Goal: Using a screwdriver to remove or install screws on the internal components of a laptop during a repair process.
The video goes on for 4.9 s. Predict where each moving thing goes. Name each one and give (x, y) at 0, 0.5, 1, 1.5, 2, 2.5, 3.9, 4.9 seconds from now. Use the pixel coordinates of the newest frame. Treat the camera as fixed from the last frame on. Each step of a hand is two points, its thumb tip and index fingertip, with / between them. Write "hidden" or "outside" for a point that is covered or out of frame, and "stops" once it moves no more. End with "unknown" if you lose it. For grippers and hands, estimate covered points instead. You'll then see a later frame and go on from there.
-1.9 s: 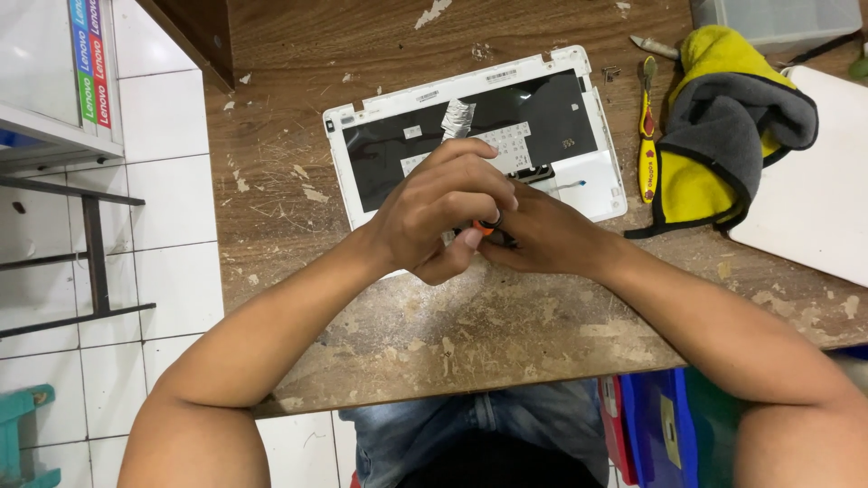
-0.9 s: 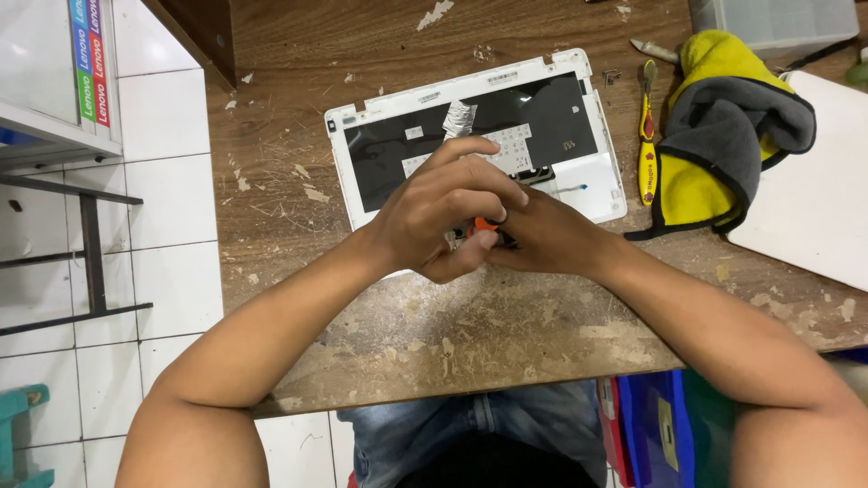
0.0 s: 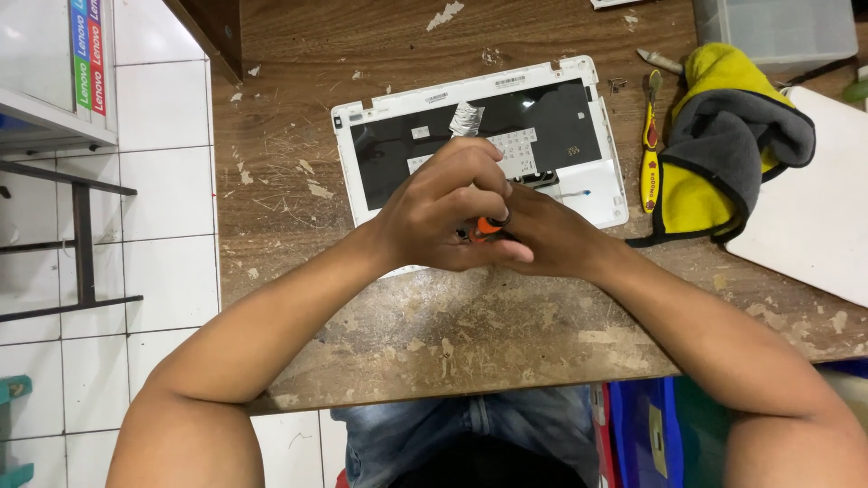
orange and black screwdriver: (484, 226) (485, 227) (481, 227) (488, 231) (487, 232) (489, 231) (503, 193) (509, 191)
left hand: (528, 246)/(510, 215) (518, 240)/(510, 216) (532, 239)/(500, 221) (526, 237)/(513, 221) (522, 240)/(522, 221) (514, 235)/(529, 223) (520, 205)/(521, 179) (525, 192)/(548, 166)
right hand: (475, 245)/(474, 228) (474, 250)/(475, 229) (481, 250)/(478, 229) (474, 248)/(481, 230) (469, 239)/(472, 223) (468, 250)/(473, 223) (573, 144)/(583, 127) (602, 147)/(593, 139)

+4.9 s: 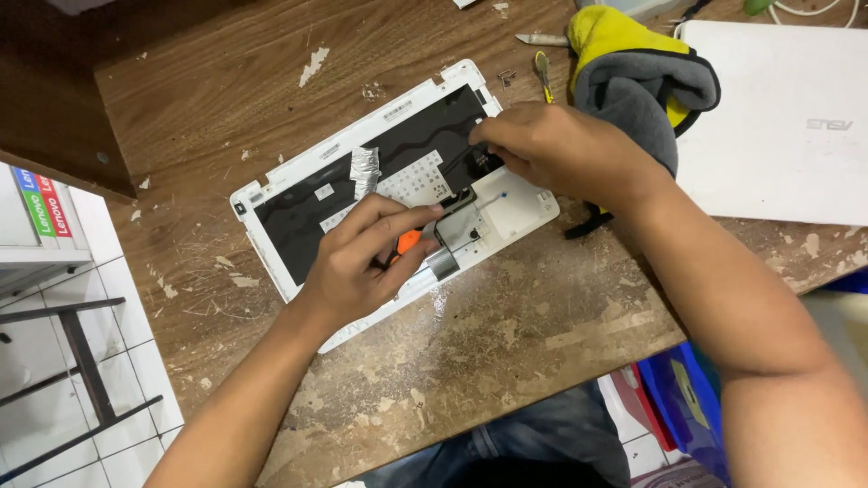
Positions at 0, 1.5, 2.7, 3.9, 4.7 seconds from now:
left hand: (429, 234)/(437, 205) (441, 246)/(444, 209) stops
right hand: (505, 153)/(491, 150) (494, 149)/(472, 130) (499, 158)/(467, 147) (497, 163)/(477, 156) (495, 157)/(480, 151)

